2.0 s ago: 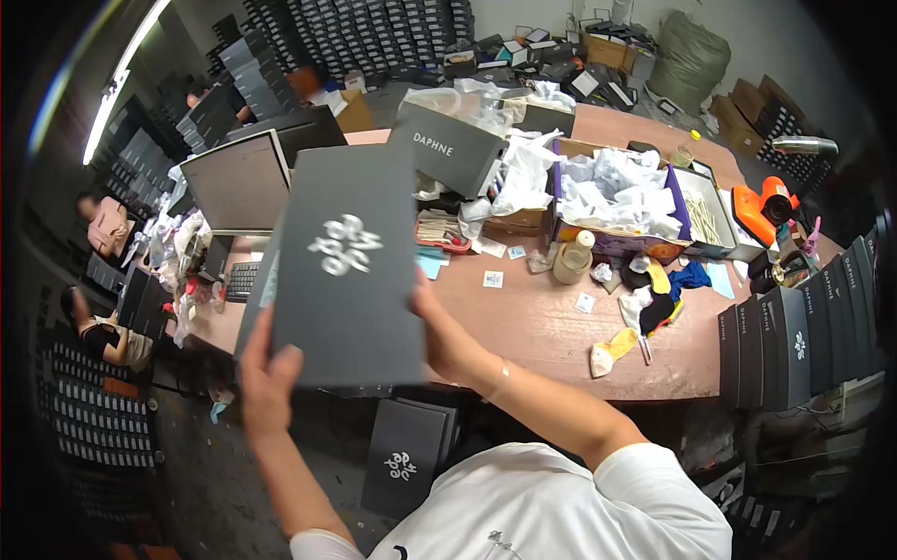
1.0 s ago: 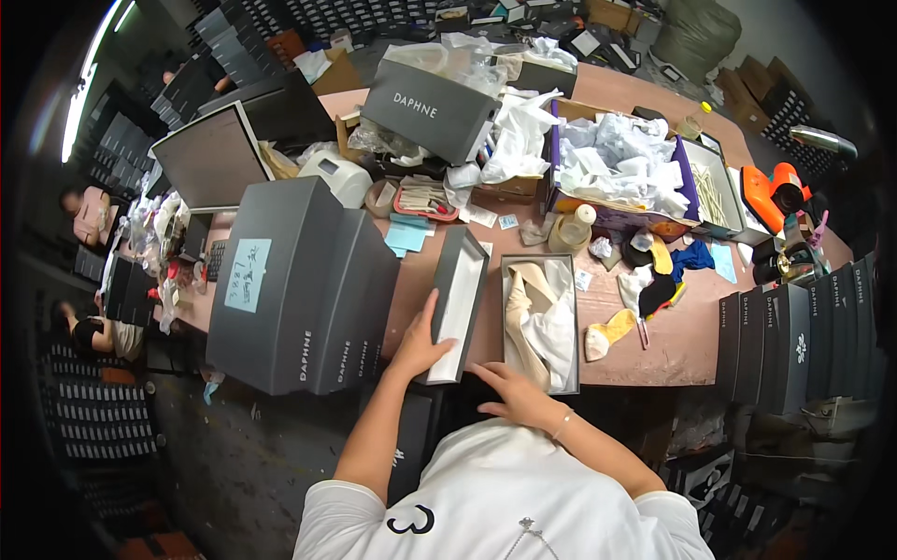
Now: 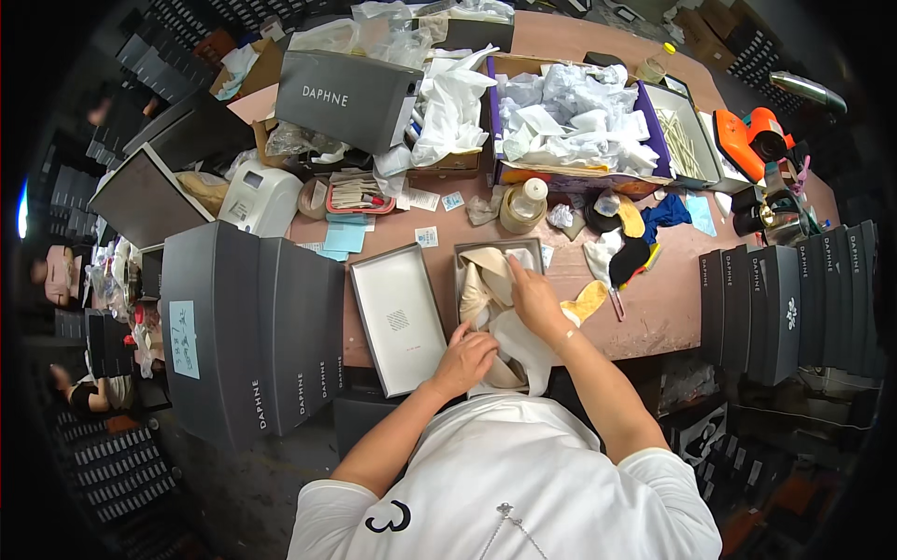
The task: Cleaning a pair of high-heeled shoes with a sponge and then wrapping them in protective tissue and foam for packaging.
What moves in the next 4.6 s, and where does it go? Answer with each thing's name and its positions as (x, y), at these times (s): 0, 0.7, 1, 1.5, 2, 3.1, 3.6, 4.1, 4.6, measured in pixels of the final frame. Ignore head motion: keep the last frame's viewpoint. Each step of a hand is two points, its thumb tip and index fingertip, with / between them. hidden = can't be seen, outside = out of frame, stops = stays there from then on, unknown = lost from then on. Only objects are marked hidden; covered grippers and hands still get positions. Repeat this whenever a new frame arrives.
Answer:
beige high-heeled shoe: (499, 284) (444, 352) (424, 359) (449, 333) (442, 347) (452, 344) (450, 350) (458, 354) (461, 355)
white tissue shoe bag: (521, 343) (513, 362) (503, 296) (480, 311) stops
crumpled paper stuffing ball: hidden hidden (442, 343) (447, 314) (501, 297) hidden (495, 294) (491, 308) (461, 326)
white foam shoe insert: hidden (451, 352) (413, 373) (460, 364) (458, 377) (465, 354) (444, 334) hidden hidden
left hand: (494, 361)/(496, 346) (460, 345)/(467, 308) (412, 368)/(418, 349) (445, 345)/(434, 330) (446, 361)/(446, 344) (438, 356)/(435, 332) (442, 353)/(449, 344) (454, 344)/(453, 335) (455, 368)/(442, 337)
right hand: (515, 286)/(510, 259) (474, 324)/(459, 304) (523, 269)/(527, 268) (455, 338)/(451, 313) (491, 318)/(500, 293) (481, 373)/(482, 360) (491, 306)/(495, 287) (500, 329)/(498, 300) (456, 327)/(471, 299)

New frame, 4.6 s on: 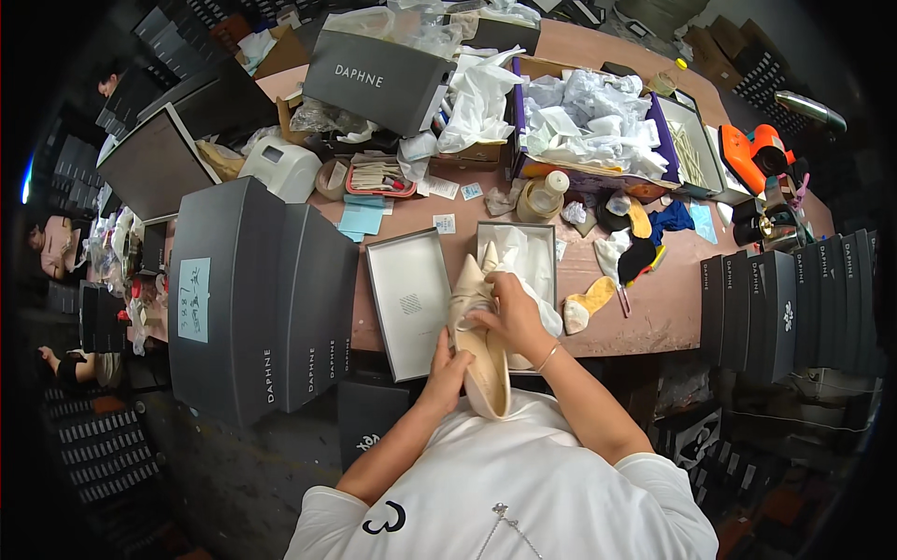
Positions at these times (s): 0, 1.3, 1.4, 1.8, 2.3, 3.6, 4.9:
beige high-heeled shoe: (479, 336) (425, 276) stops
beige high-heeled shoe: (493, 269) (483, 333) (483, 336) (464, 332) (474, 338) (480, 338) (476, 328)
crumpled paper stuffing ball: (476, 311) (428, 260) stops
crumpled paper stuffing ball: hidden (476, 305) (475, 304) (519, 291) (523, 287) (523, 287) (496, 320)
left hand: (469, 352)/(455, 322) (455, 310)/(498, 319) (453, 310)/(497, 319) (430, 308)/(476, 314) (437, 319)/(476, 317) (483, 332)/(475, 311) (451, 316)/(479, 313)
right hand: (474, 310)/(490, 282) (512, 312)/(519, 294) (491, 317)/(495, 297) (511, 300)/(517, 287) (486, 342)/(485, 327) (550, 266)/(549, 253) (500, 328)/(501, 308)

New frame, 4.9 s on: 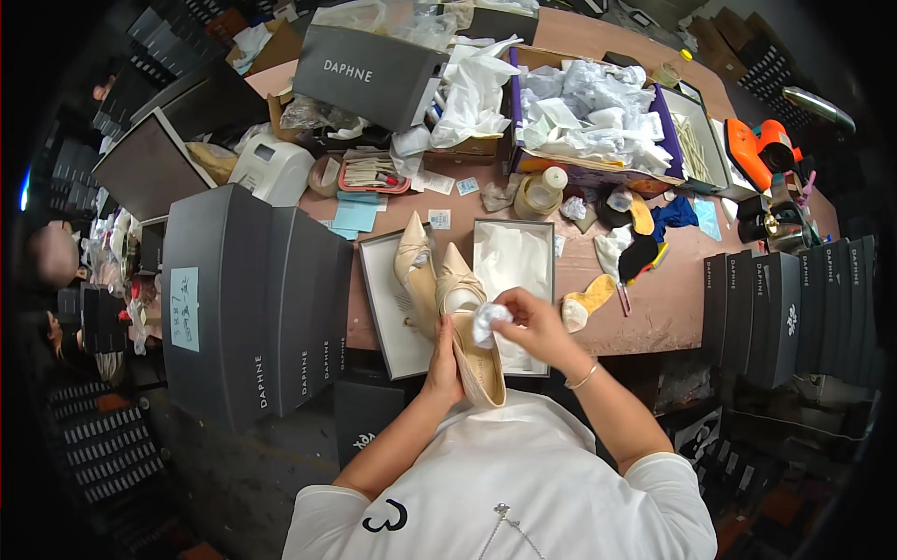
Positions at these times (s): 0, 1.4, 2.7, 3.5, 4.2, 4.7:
beige high-heeled shoe: (416, 276) (427, 274) (467, 337) (502, 353) (487, 372) (480, 376)
beige high-heeled shoe: (469, 329) (515, 308) (533, 331) (515, 285) stops
yellow and white cleaning sponge cloth: (587, 301) (587, 301) (587, 301) (591, 295) (527, 350) (498, 374)
left hand: (444, 316)/(473, 313) (432, 290)/(389, 275) (482, 331)/(492, 354) (502, 321)/(529, 313) (496, 321)/(513, 300) (476, 329)/(500, 307)
right hand: (494, 330)/(495, 308) (512, 287)/(520, 259) (530, 348)/(506, 364) (570, 333)/(566, 300) (528, 357)/(521, 338) (492, 359)/(492, 349)

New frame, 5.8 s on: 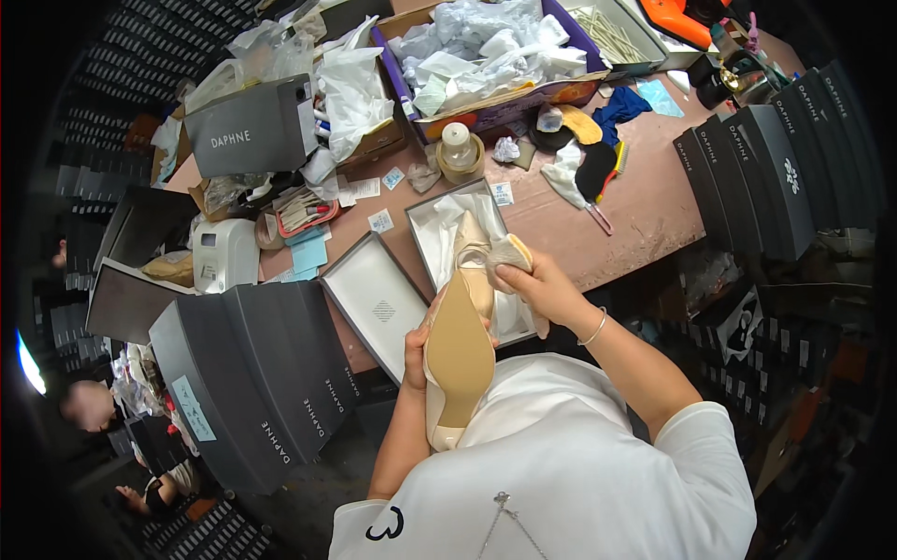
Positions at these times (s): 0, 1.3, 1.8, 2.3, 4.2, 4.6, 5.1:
beige high-heeled shoe: (457, 357) (451, 355) (455, 363) (452, 347) (451, 329) (448, 337) (394, 321)
yellow and white cleaning sponge cloth: (510, 258) (547, 292) (463, 371) (529, 235) (462, 385) (452, 361) (524, 234)
left hand: (420, 322)/(459, 284) (415, 315)/(462, 294) (427, 320)/(456, 284) (413, 304)/(446, 264) (419, 282)/(450, 259) (417, 289)/(453, 269) (398, 278)/(385, 256)
right hand: (498, 265)/(494, 270) (497, 313)/(489, 296) (465, 337)/(450, 322) (509, 242)/(499, 239) (463, 330)/(444, 316) (458, 323)/(446, 311) (512, 240)/(508, 240)

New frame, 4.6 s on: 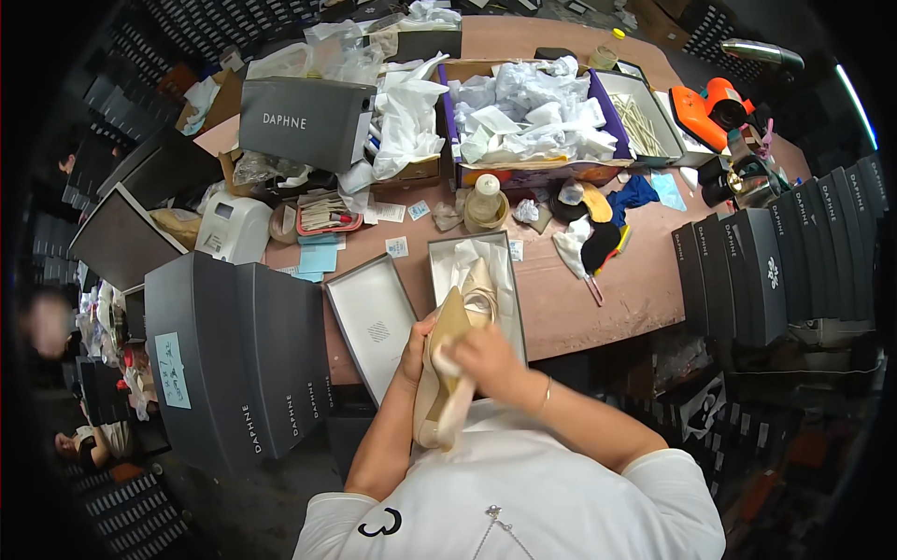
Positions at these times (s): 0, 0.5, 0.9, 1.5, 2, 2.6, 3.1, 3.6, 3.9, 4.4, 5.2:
beige high-heeled shoe: (442, 367) (390, 341) (355, 324) (355, 324) (355, 324) (355, 324) (355, 324) (355, 324) (356, 313) (361, 316) (414, 330)
beige high-heeled shoe: (479, 298) (479, 298) (481, 310) (455, 377) (462, 360) (468, 372) (481, 360) (436, 325) (462, 304) (459, 326) (463, 323)
yellow and white cleaning sponge cloth: (451, 385) (532, 288) (551, 292) (484, 277) (452, 415) (462, 330) (484, 344) (535, 226) stops
crumpled paper stuffing ball: hidden hidden hidden hidden hidden hidden hidden hidden hidden (346, 303) (412, 310)
left hand: (427, 315)/(462, 306) (409, 302)/(399, 278) (487, 359)/(475, 359) (448, 319)/(475, 308) (444, 323)/(475, 312) (436, 318)/(476, 316) (443, 318)/(484, 314) (396, 280)/(417, 263) (378, 340)/(360, 325) (372, 329)/(365, 323) (420, 379)/(404, 347)
right hand: (460, 353)/(452, 339) (519, 291)/(515, 291) (539, 288)/(529, 288) (473, 278)/(474, 273) (467, 370)/(461, 355) (478, 336)/(474, 322) (508, 320)/(510, 307) (470, 363)/(465, 350) (483, 349)/(484, 335) (470, 352)/(474, 336) (484, 361)/(492, 324)

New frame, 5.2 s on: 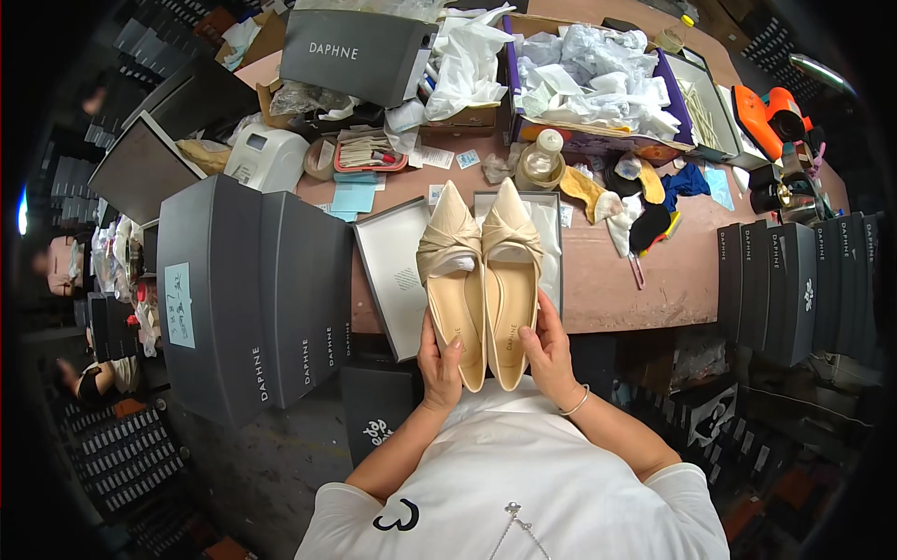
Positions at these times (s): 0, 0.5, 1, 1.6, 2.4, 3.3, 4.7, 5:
beige high-heeled shoe: (453, 284) (413, 253) (419, 248) stops
beige high-heeled shoe: (510, 283) (597, 278) (604, 277) (605, 277) (583, 339) hidden hidden hidden
white tissue shoe bag: (544, 245) (544, 245) (511, 289) (547, 303) (542, 263) (698, 268) stops
white tissue shoe bag: hidden hidden hidden hidden hidden (498, 257) (506, 256) (640, 239)
translucent white foam sheet: hidden hidden hidden hidden hidden (509, 313) (439, 271) (501, 266)
crumpled paper stuffing ball: (454, 262) (416, 242) stops
crumpled paper stuffing ball: (512, 255) (596, 259) (604, 260) (606, 263) hidden hidden hidden hidden
left hand: (452, 338)/(438, 301) (450, 291)/(430, 265) (466, 299)/(461, 290) (523, 264)/(516, 262) (548, 303)/(547, 289) (514, 302)/(507, 285) (480, 287)/(462, 270) (525, 281)/(496, 242)
right hand: (522, 328)/(536, 289) (604, 291)/(612, 273) (511, 315)/(514, 304) (597, 340)/(611, 306) (637, 367)/(596, 350) (629, 295)/(630, 274) (516, 283)/(512, 265) (634, 252)/(628, 245)

